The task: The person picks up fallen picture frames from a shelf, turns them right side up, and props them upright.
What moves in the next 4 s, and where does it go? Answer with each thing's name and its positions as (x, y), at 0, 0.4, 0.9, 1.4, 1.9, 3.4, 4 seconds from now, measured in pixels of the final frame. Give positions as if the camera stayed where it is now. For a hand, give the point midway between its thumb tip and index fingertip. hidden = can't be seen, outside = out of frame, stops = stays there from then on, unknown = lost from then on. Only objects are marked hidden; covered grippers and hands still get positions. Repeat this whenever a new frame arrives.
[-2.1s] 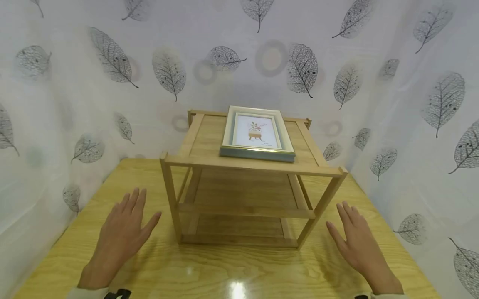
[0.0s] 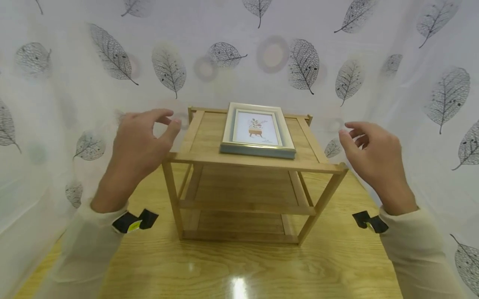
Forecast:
picture frame with potted plant print: (257, 130) (257, 130) (257, 130) (257, 130) (257, 129) (254, 119) (255, 112)
left hand: (176, 116) (199, 117) (220, 125) (226, 138) (220, 140) (223, 128) (224, 128)
right hand: (344, 128) (322, 119) (298, 128) (288, 136) (286, 138) (284, 134) (286, 130)

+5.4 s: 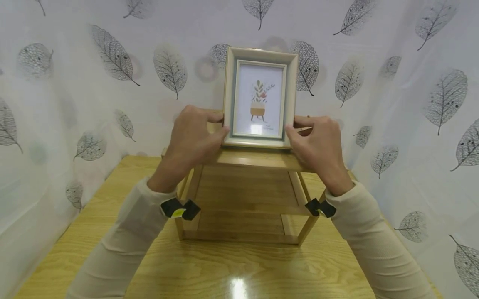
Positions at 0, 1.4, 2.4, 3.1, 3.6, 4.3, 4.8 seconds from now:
left hand: (226, 123) (226, 125) (227, 112) (229, 117) (231, 119) (237, 124) (242, 126)
right hand: (288, 123) (293, 127) (293, 126) (291, 125) (287, 125) (262, 131) (252, 133)

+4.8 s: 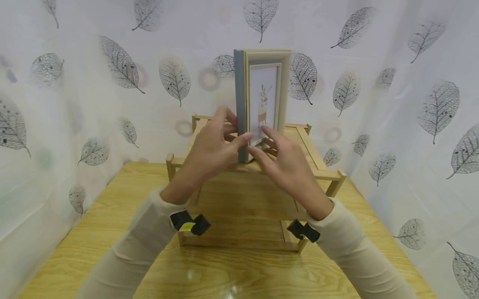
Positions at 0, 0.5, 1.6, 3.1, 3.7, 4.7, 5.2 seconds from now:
left hand: (244, 131) (252, 132) (258, 127) (260, 126) (258, 134) (237, 138) (233, 138)
right hand: (254, 138) (255, 137) (252, 136) (258, 142) (259, 144) stops

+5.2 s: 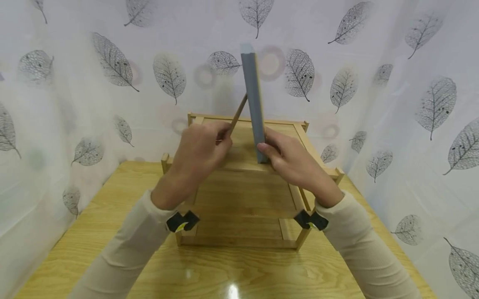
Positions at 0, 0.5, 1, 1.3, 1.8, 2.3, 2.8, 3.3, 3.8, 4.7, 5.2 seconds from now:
left hand: (230, 137) (225, 138) (226, 137) (229, 133) (230, 127) (253, 140) (259, 143) (256, 142) (248, 142) (236, 142) (230, 141)
right hand: (256, 145) (257, 146) (257, 148) (256, 148) (267, 134) (276, 132) (280, 133) (281, 134) (282, 134) stops

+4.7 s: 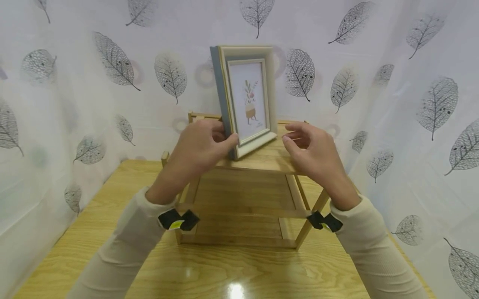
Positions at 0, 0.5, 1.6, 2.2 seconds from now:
left hand: (235, 141) (229, 140) (222, 135) (219, 134)

